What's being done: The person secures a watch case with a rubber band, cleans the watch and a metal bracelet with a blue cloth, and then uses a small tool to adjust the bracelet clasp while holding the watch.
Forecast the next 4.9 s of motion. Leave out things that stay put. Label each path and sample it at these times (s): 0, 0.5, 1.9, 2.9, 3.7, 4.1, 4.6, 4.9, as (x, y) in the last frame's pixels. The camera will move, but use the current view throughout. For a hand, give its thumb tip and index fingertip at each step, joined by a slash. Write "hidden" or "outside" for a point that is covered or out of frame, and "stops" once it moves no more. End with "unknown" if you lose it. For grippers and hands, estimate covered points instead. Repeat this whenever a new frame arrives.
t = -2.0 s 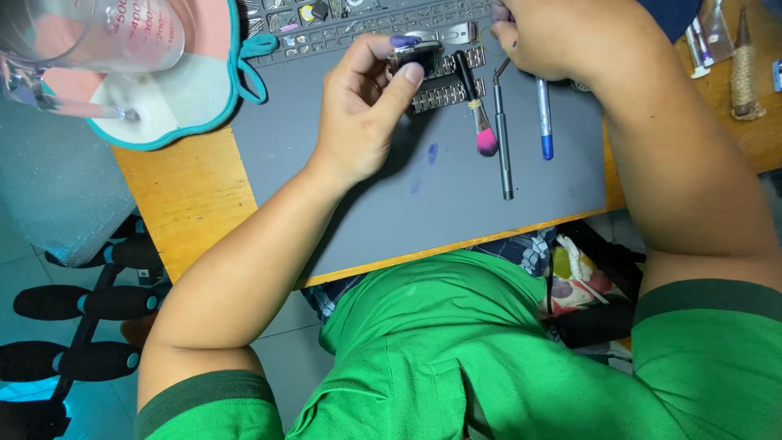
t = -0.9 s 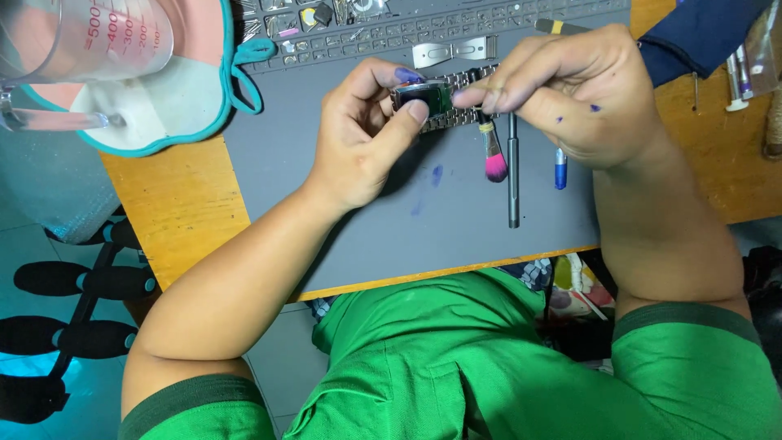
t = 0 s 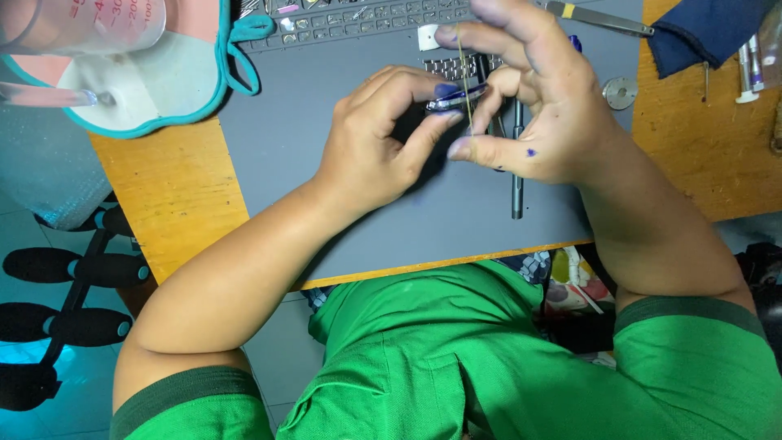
rectangular watch case: (456, 98) (448, 104) (421, 55) (463, 127) (441, 110) (431, 86) (435, 74) (439, 81)
yellow rubber band: (466, 86) (452, 101) (433, 109) (485, 124) (463, 114) (442, 105) (432, 85) (435, 89)
left hand: (452, 114)/(444, 94) (446, 118)/(439, 101) (405, 61)/(401, 56) (454, 140)/(464, 126) (450, 125)/(437, 126) (434, 92)/(429, 90) (417, 83)/(415, 73) (420, 87)/(422, 76)
right hand: (455, 155)/(483, 8) (446, 160)/(460, 29) (471, 125)/(475, 136) (520, 84)/(518, 100) (475, 122)/(474, 127) (456, 127)/(457, 129) (451, 108)/(467, 85) (450, 107)/(457, 66)

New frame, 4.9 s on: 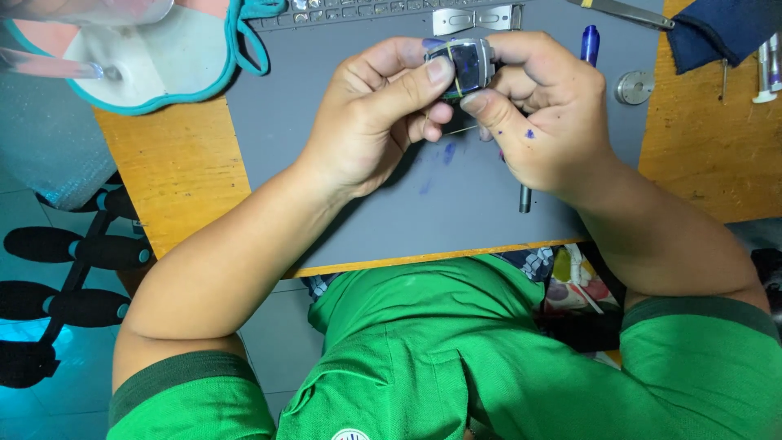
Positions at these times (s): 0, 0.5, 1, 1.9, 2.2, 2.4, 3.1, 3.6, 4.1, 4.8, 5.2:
rectangular watch case: (459, 67) (458, 70) (459, 72) (463, 66) (464, 79) (485, 134) (453, 92) (439, 56) (470, 133) (448, 78) (431, 46)
yellow rubber band: (455, 76) (456, 77) (456, 78) (459, 75) (458, 85) (476, 132) (474, 117) (440, 70) (457, 132) (470, 93) (430, 66)
left hand: (440, 72)/(442, 62) (441, 78)/(442, 69) (445, 80)/(446, 71) (440, 76)/(451, 65) (440, 85)/(453, 74) (461, 130)/(469, 126) (457, 102)/(443, 108) (419, 60)/(425, 64) (442, 127)/(456, 116) (452, 86)/(443, 89) (412, 54)/(417, 59)
right hand: (469, 94)/(478, 52) (463, 97)/(486, 50) (457, 94)/(486, 56) (458, 95)/(483, 48) (463, 105)/(473, 93) (500, 90)/(494, 48) (511, 143)/(510, 84) (452, 119)/(447, 114) (494, 122)/(500, 81) (520, 177)/(520, 98) (466, 130)/(462, 103)

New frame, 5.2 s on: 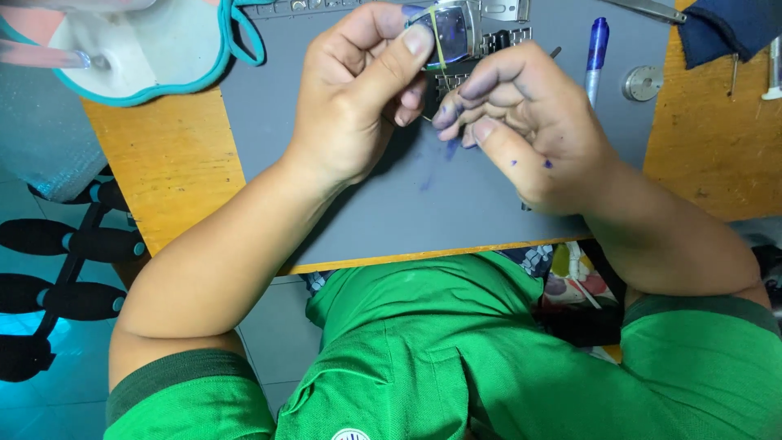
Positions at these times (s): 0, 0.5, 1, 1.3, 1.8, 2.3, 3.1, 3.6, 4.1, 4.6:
rectangular watch case: (442, 34) (484, 160) (464, 117) (464, 99) (471, 92) (453, 43) (428, 22) (449, 37) (448, 48) (468, 110)
yellow rubber band: (440, 56) (475, 155) (486, 115) (488, 98) (492, 90) (454, 52) (427, 36) (437, 58) (432, 55) (453, 104)
left hand: (422, 43)/(426, 48) (464, 149)/(473, 140) (470, 131)/(456, 118) (470, 109)/(467, 91) (470, 103)/(474, 78) (442, 57)/(440, 36) (408, 27)/(412, 23) (421, 32)/(430, 33) (416, 38)/(428, 44) (436, 97)/(459, 74)
right hand: (476, 124)/(472, 96) (593, 121)/(550, 34) (536, 174)/(553, 64) (525, 147)/(538, 91) (529, 123)/(538, 100) (470, 145)/(479, 105) (437, 159)/(437, 103) (420, 204)/(404, 184) (438, 164)/(446, 151) (553, 89)/(575, 66)

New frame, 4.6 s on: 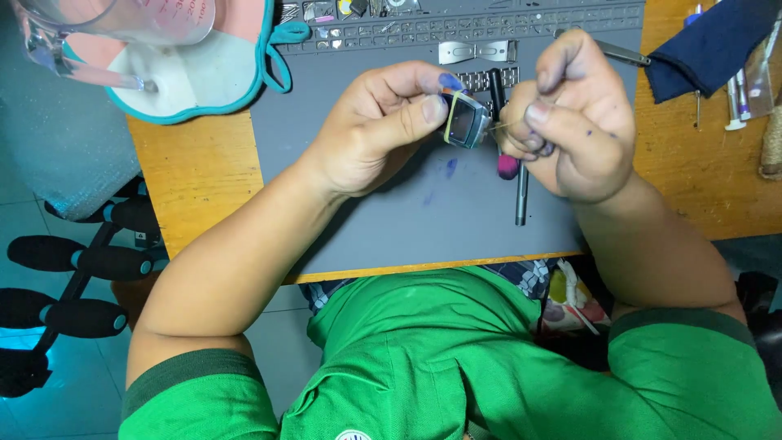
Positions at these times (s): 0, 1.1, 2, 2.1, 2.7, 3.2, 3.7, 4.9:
rectangular watch case: (464, 121) (471, 97) (477, 122) (481, 140) (477, 186) (477, 113) (479, 104) (470, 82)
yellow rubber band: (452, 119) (473, 104) (500, 121) (504, 142) (477, 180) (467, 111) (468, 99) (473, 80)
left hand: (438, 110)/(457, 94) (454, 107)/(456, 93) (472, 133)/(460, 124) (479, 151)/(467, 144) (463, 170)/(476, 168) (459, 104)/(475, 91) (459, 95)/(474, 81) (466, 109)/(460, 61)
right hand: (531, 107)/(547, 89) (717, 110)/outside (551, 127)/(518, 61) (526, 126)/(507, 68) (588, 164)/(490, 98) (512, 163)/(562, 14) (485, 122)/(569, 11) (500, 107)/(518, 53)

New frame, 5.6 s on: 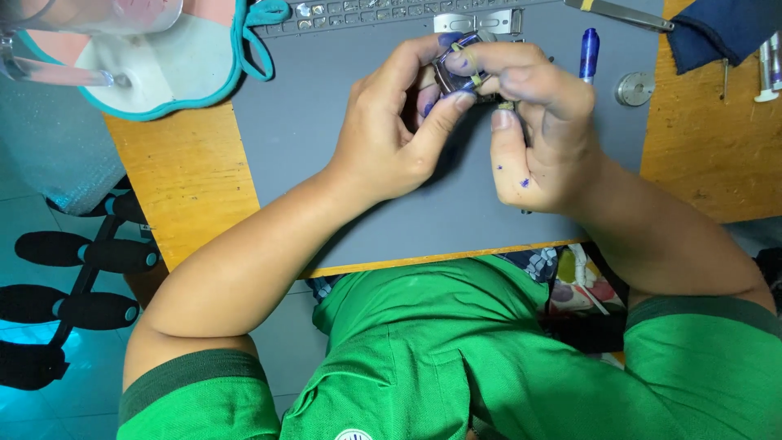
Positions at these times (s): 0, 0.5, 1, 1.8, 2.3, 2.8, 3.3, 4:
rectangular watch case: (461, 67) (459, 70) (458, 68) (465, 80) (480, 73) (477, 73) (421, 58) (445, 60)
yellow rubber band: (468, 66) (467, 70) (465, 70) (477, 83) (477, 78) (472, 74) (427, 45) (453, 65)
left hand: (465, 98)/(452, 50) (468, 99)/(451, 61) (468, 100)/(451, 62) (471, 105)/(458, 59) (473, 113)/(456, 55) (459, 99)/(472, 43) (411, 51)/(410, 54) (435, 58)/(440, 72)
right hand: (505, 107)/(510, 84) (494, 108)/(550, 36) (489, 109)/(560, 36) (504, 103)/(574, 40) (511, 103)/(577, 37) (483, 86)/(482, 68) (508, 68)/(530, 53) (494, 119)/(499, 77)

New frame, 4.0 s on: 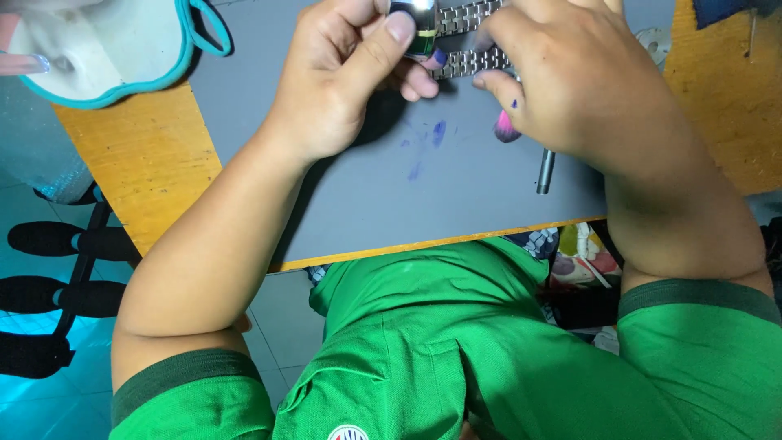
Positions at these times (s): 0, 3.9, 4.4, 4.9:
rectangular watch case: (415, 27) (428, 137) stops
yellow rubber band: (425, 33) (424, 140) (424, 140) hidden
metal link bracelet piece: (467, 62) outside (390, 10) (431, 187)
dark blue cloth: (736, 10) (736, 10) (748, 123) (772, 338)
left hand: (404, 24)/(415, 42) outside/(357, 22) outside/(351, 23) (438, 207)/(417, 209)

